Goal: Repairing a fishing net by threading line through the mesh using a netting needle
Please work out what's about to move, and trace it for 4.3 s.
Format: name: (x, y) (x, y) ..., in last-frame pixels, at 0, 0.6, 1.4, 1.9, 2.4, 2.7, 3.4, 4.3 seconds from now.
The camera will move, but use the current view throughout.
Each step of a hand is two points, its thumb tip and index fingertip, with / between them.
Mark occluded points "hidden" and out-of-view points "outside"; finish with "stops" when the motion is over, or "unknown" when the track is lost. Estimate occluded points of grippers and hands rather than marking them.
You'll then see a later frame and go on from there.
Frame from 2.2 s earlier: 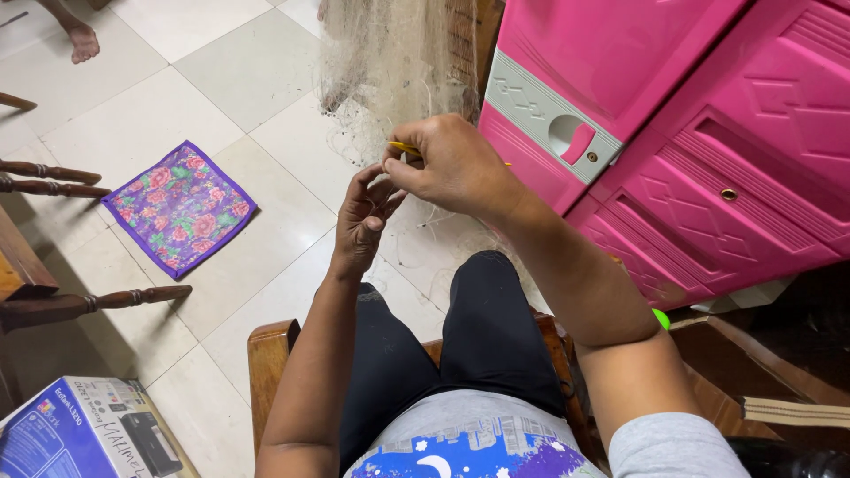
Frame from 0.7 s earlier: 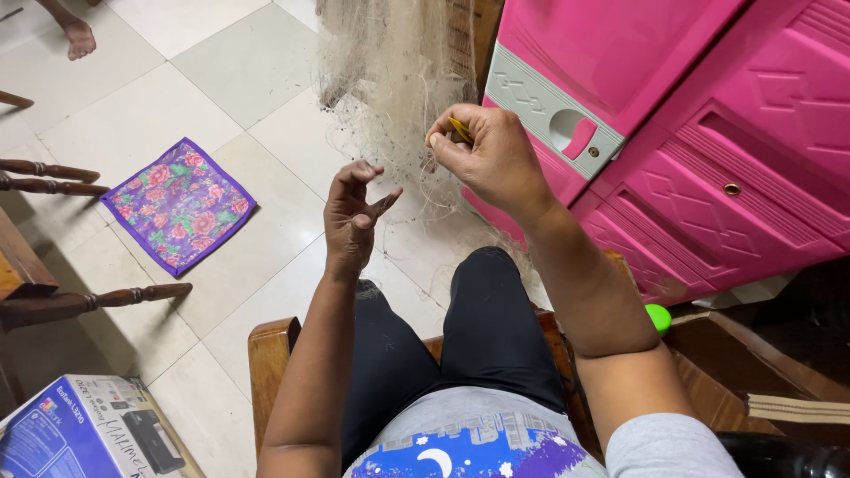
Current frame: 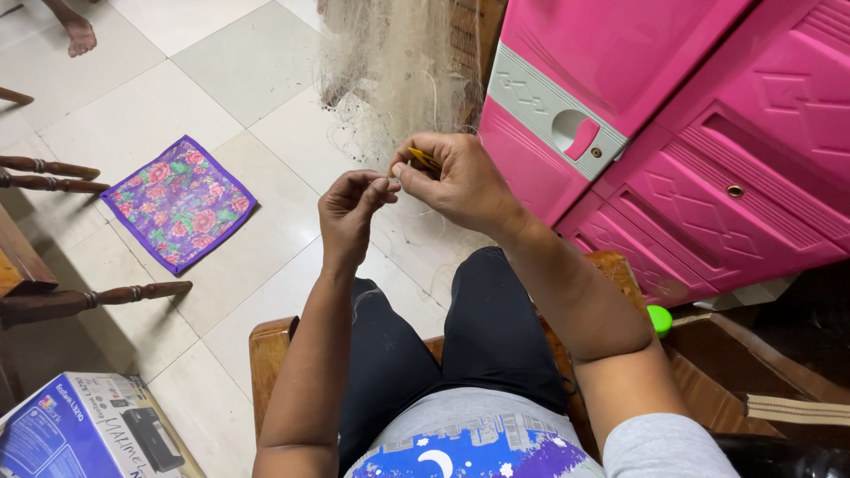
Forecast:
yellow netting needle: (425, 159) (440, 183) (394, 177) (426, 168) (484, 202) (450, 192) (457, 164) (429, 165)
left hand: (384, 181)/(382, 176) (364, 172)/(365, 172) (370, 173)/(374, 174) (378, 173)/(380, 172) (380, 176)/(384, 174) (381, 180)/(382, 176) (405, 193)/(407, 193) (389, 184)/(397, 198)
right hand: (393, 173)/(389, 179) (407, 169)/(398, 147) (391, 168)/(394, 166) (431, 165)/(426, 161) (439, 204)/(442, 195) (433, 205)/(427, 205) (435, 179)/(428, 178) (429, 165)/(402, 150)

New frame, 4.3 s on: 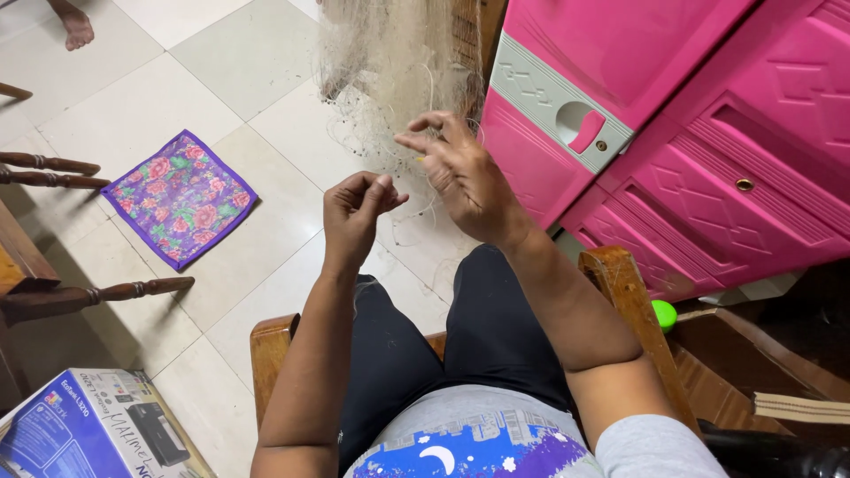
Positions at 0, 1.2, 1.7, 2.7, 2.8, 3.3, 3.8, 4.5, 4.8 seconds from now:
yellow netting needle: (428, 158) (463, 225) (505, 221) (452, 223) (452, 224) (464, 214) (453, 208) (467, 221) (474, 199)
left hand: (388, 177)/(396, 192) (380, 174)/(392, 197) (384, 174)/(398, 191) (407, 203)/(387, 165) (402, 202)/(387, 172) (370, 194)/(362, 187) (366, 191)/(362, 184) (381, 198)/(375, 188) (379, 195)/(384, 184)
right hand: (427, 158)/(400, 143) (485, 220)/(473, 219) (518, 225)/(524, 246) (427, 229)/(416, 224) (428, 227)/(417, 222) (442, 215)/(429, 212) (433, 202)/(428, 211) (448, 195)/(441, 201) (453, 191)/(446, 199)

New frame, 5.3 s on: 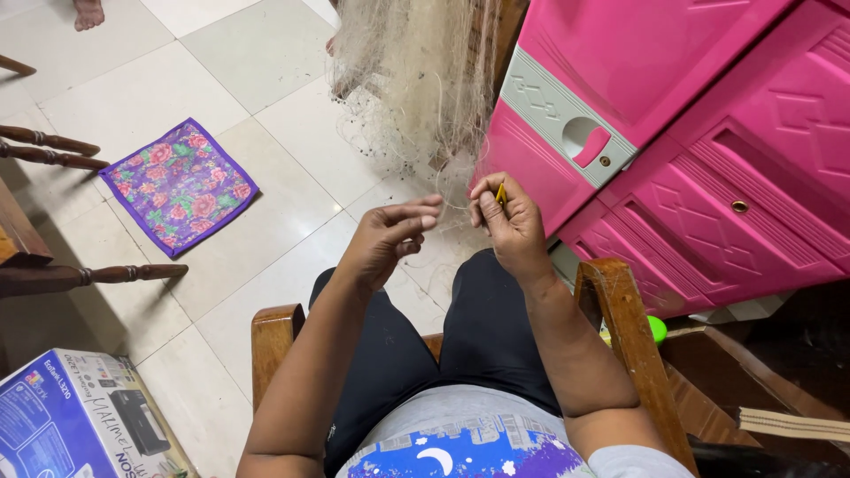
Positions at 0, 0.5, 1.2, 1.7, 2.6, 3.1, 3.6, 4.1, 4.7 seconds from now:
yellow netting needle: (501, 198) (486, 198) (475, 190) (484, 185) (492, 186) (492, 183) (478, 173) (469, 193) (443, 174)
translucent fishing net: (412, 82) (417, 83) (417, 78) (413, 75) (413, 72) (416, 70) (412, 56) (400, 39) (399, 49)
left hand: (434, 222)/(438, 209) (394, 186)/(395, 186) (373, 178)/(365, 166) (362, 178)/(362, 168) (379, 173)/(383, 174) (404, 212)/(400, 188) (362, 183)/(358, 184) (360, 172)/(363, 178) (354, 179)/(355, 185)
right hand: (481, 189)/(473, 195) (464, 190)/(456, 197) (456, 182)/(446, 190) (463, 177)/(453, 184) (471, 179)/(461, 186) (471, 174)/(461, 181) (456, 165)/(446, 172) (453, 161)/(445, 162) (456, 187)/(432, 174)

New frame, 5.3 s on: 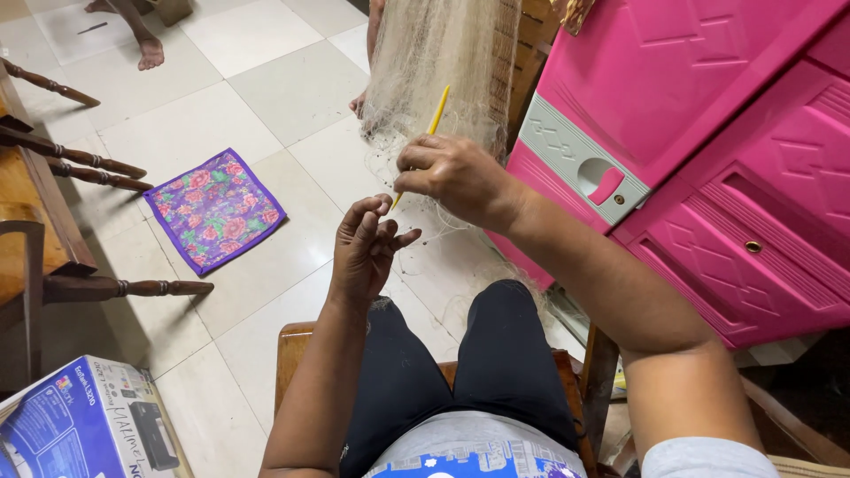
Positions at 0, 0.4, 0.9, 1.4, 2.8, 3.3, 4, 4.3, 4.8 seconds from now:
yellow netting needle: (421, 146) (410, 164) (395, 194) (379, 113) (345, 127) (350, 132) (413, 203) (405, 206) (387, 224)
translucent fishing net: (438, 90) (438, 89) (437, 94) (446, 90) (441, 92) (442, 94) (439, 104) (439, 103) (445, 111)
left hand: (370, 216)/(380, 205) (373, 226)/(376, 210) (367, 228)/(370, 218) (370, 218)/(368, 222) (371, 225)/(347, 238) (376, 215)/(349, 233) (374, 210)/(351, 226) (381, 212)/(360, 227) (392, 207)/(368, 218)
right hand: (402, 175)/(404, 187) (397, 197)/(401, 202) (383, 245)/(385, 243) (382, 117)/(386, 120) (331, 134)/(345, 134) (353, 142)/(345, 129) (397, 201)/(400, 198) (391, 203)/(401, 196) (368, 226)/(395, 220)

